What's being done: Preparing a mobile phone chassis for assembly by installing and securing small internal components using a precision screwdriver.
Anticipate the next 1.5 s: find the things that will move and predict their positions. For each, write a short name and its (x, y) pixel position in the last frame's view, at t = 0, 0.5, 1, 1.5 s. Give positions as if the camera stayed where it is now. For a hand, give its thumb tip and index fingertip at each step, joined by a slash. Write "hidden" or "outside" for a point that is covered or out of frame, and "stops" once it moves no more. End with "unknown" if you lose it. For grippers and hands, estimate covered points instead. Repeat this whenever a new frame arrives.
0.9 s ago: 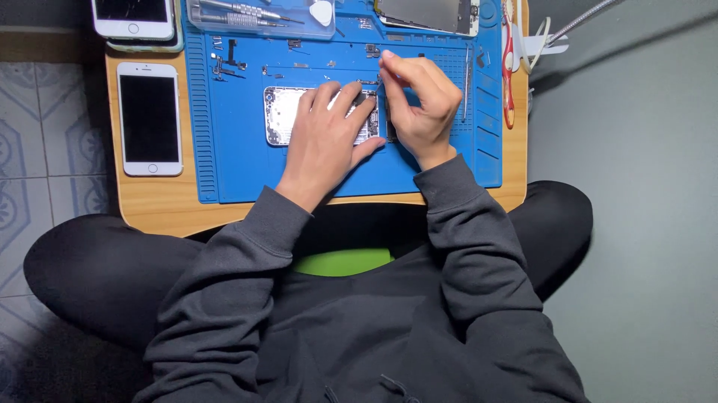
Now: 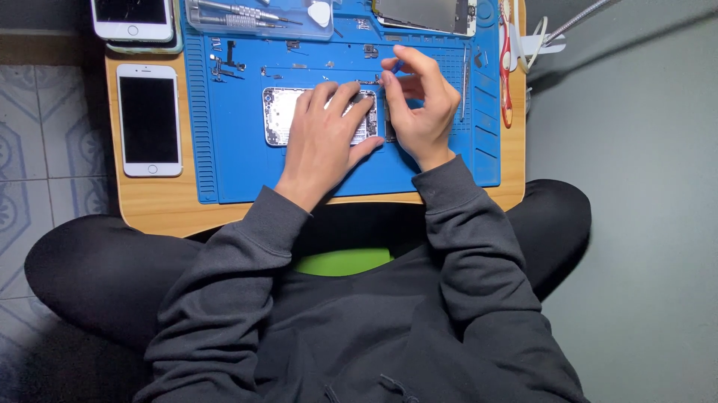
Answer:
blue precision tweezers: (394, 69) (401, 87) (419, 83) (459, 87)
left hand: (378, 138)/(367, 100) (368, 116)/(369, 114) (364, 110)/(364, 111) outside
right hand: (384, 75)/(398, 48) (395, 90)/(420, 59) (416, 82)/(446, 52) (457, 87)/(490, 59)

